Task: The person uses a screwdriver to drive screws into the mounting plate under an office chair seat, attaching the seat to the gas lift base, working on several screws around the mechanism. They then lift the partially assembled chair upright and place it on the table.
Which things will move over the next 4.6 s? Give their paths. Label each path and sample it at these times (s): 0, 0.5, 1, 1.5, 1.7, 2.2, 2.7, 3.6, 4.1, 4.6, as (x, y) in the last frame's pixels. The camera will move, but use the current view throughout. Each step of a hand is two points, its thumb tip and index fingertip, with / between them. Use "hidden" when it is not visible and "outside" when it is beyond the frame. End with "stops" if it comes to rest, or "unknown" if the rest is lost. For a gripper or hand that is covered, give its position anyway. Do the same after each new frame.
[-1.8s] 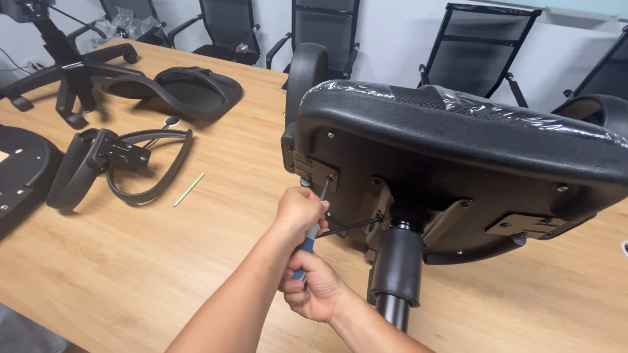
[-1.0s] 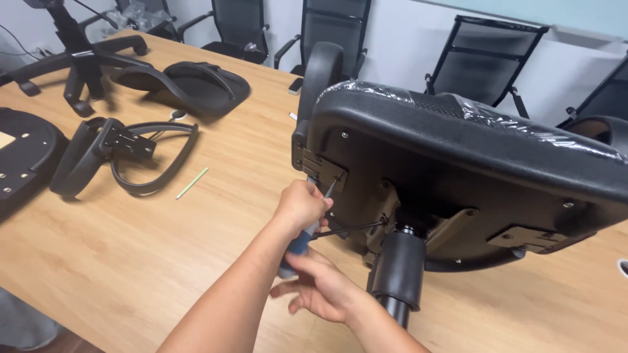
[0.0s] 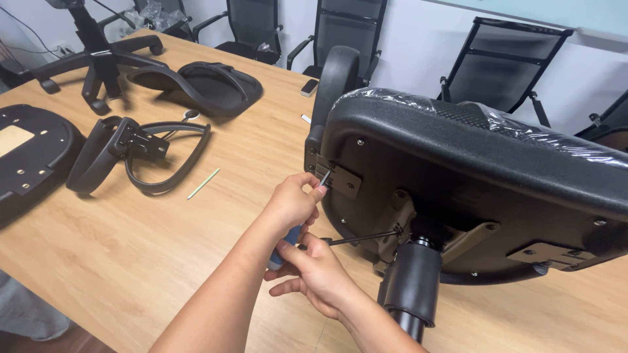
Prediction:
blue and grey screwdriver: (295, 229) (293, 229) (294, 230) (297, 223) (299, 217) (302, 208) (280, 198) (298, 206) (295, 207) (299, 195)
left hand: (324, 189)/(320, 194) (323, 189)/(319, 193) (323, 189)/(321, 193) (326, 190)/(315, 199) (321, 207)/(313, 225) (311, 213)/(301, 225) (295, 196)/(288, 210) (309, 200)/(305, 218) (306, 198)/(304, 220) (305, 196)/(296, 211)
right hand: (281, 238)/(274, 243) (278, 239)/(272, 243) (280, 238)/(274, 241) (286, 235)/(275, 236) (295, 232)/(279, 232) (332, 222)/(334, 221) (330, 224)/(332, 226) (331, 226)/(331, 227) (328, 226)/(329, 227) (334, 222)/(332, 224)

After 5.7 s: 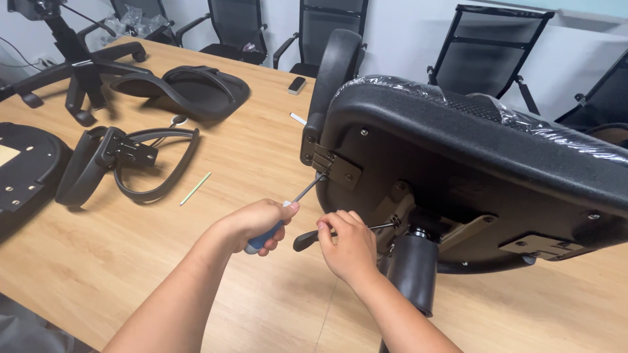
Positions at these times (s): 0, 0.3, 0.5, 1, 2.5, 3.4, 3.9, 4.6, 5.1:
blue and grey screwdriver: (284, 210) (288, 216) (289, 219) (295, 214) (277, 189) (284, 189) (281, 184) (337, 191) (331, 185)
left hand: (298, 201)/(287, 224) (299, 203)/(292, 225) (299, 205)/(293, 229) (308, 212)/(289, 228) (289, 176)/(282, 201) (298, 178)/(291, 202) (293, 177)/(284, 202) (352, 192)/(349, 213) (347, 180)/(341, 202)
right hand: (322, 224)/(321, 228) (321, 225)/(321, 229) (321, 227)/(321, 231) (321, 229)/(324, 235) (315, 228)/(320, 232) (314, 228)/(320, 233) (317, 225)/(321, 227) (346, 166)/(333, 166) (344, 161)/(332, 166)

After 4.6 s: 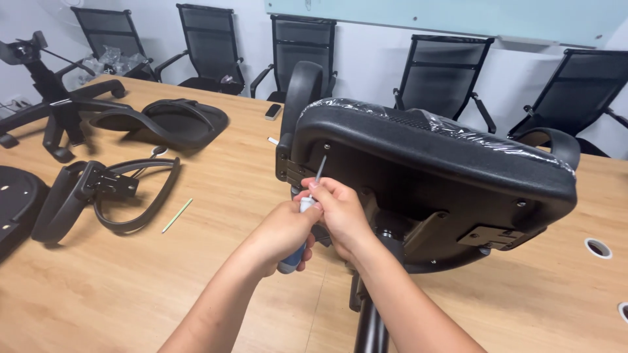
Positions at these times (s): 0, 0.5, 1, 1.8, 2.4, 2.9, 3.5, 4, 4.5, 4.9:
blue and grey screwdriver: (307, 206) (301, 200) (301, 198) (369, 226) (535, 286) (537, 275) (552, 274) (536, 276) (542, 273) (521, 277)
left hand: (319, 205)/(320, 224) (314, 195)/(311, 215) (304, 212)/(296, 212) (377, 238)/(371, 243) (543, 275)/(557, 294) (546, 271)/(567, 293) (544, 258)/(569, 267) (534, 249)/(546, 261) (538, 250)/(549, 262) (519, 255)/(530, 265)
right hand: (314, 182)/(302, 184) (311, 178)/(302, 183) (309, 179)/(296, 180) (377, 202)/(370, 208) (525, 239)/(507, 236) (522, 234)/(503, 229) (545, 309)/(568, 264) (560, 293)/(527, 290) (537, 289)/(529, 295) (514, 287)/(499, 286)

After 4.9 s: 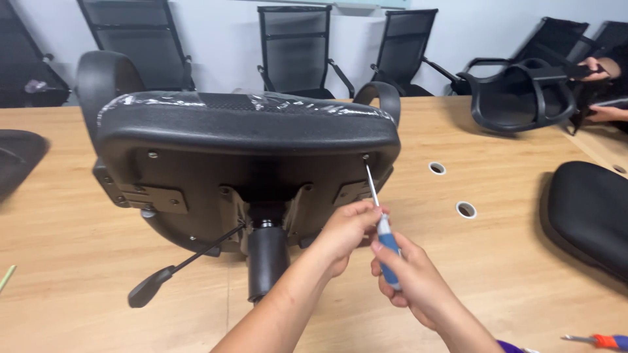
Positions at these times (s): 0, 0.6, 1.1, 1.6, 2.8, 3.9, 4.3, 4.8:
blue and grey screwdriver: (384, 228) (325, 229) (343, 258) (345, 273) (334, 280) (339, 285) (229, 281) (146, 326)
left hand: (380, 210)/(390, 215) (314, 204)/(325, 213) (247, 223)/(249, 228) (336, 257)/(333, 268) (334, 269)/(322, 256) (340, 274)/(329, 255) (247, 269)/(240, 254) (167, 307)/(157, 297)
right hand: (379, 240)/(370, 242) (316, 255)/(319, 243) (346, 267)/(355, 278) (348, 279)/(341, 286) (339, 284)/(330, 296) (349, 299)/(331, 302) (293, 282)/(283, 271) (128, 350)/(149, 320)

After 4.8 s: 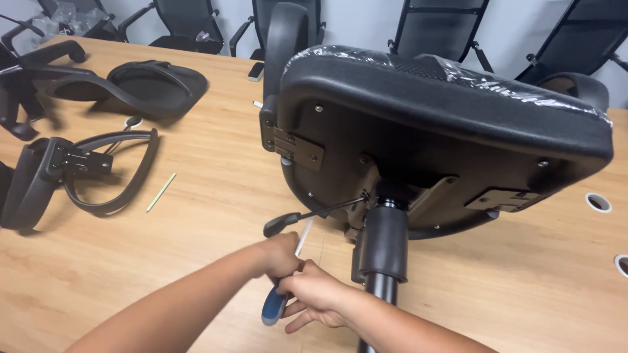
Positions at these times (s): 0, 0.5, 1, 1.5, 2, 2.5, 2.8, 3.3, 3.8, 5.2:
blue and grey screwdriver: (287, 275) (293, 255) (302, 250) (304, 248) (305, 246) (298, 244) (297, 242) (304, 242) (310, 240) (311, 242)
left hand: (304, 264)/(294, 252) (306, 244)/(303, 240) (314, 235)/(313, 234) (320, 235)/(315, 236) (317, 243)/(314, 244) (290, 246)/(304, 258) (293, 241)/(298, 251) (290, 240)/(305, 244) (306, 233)/(317, 241) (299, 243)/(307, 245)
right hand: (280, 291)/(290, 270) (281, 272)/(289, 258) (291, 262)/(303, 251) (284, 263)/(298, 267) (281, 267)/(296, 274) (297, 260)/(304, 258) (330, 228)/(328, 223) (332, 236)/(326, 228) (468, 115)/(459, 98) (407, 76)/(422, 59)

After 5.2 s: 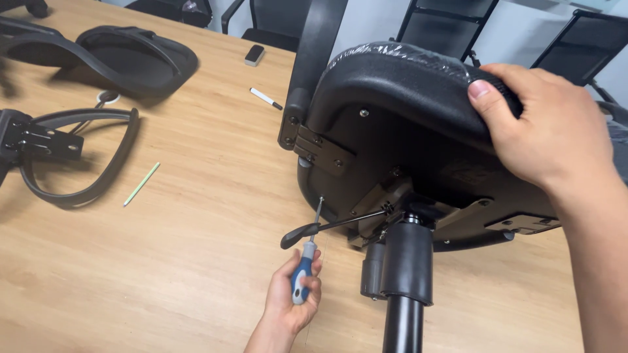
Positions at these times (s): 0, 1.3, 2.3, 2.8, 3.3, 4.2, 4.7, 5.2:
left hand: (296, 254)/(303, 256) (308, 257)/(311, 255) (309, 249)/(316, 253) (305, 251)/(319, 254) (310, 255)/(313, 256) (314, 256)/(318, 254) (319, 254)/(318, 259) (321, 248)/(320, 262)
right hand: (476, 89)/(487, 71) (487, 77)/(490, 60) (487, 85)/(490, 68) (489, 82)/(486, 69) (492, 86)/(489, 76) (502, 80)/(492, 63) (513, 78)/(505, 64) (510, 79)/(496, 64)

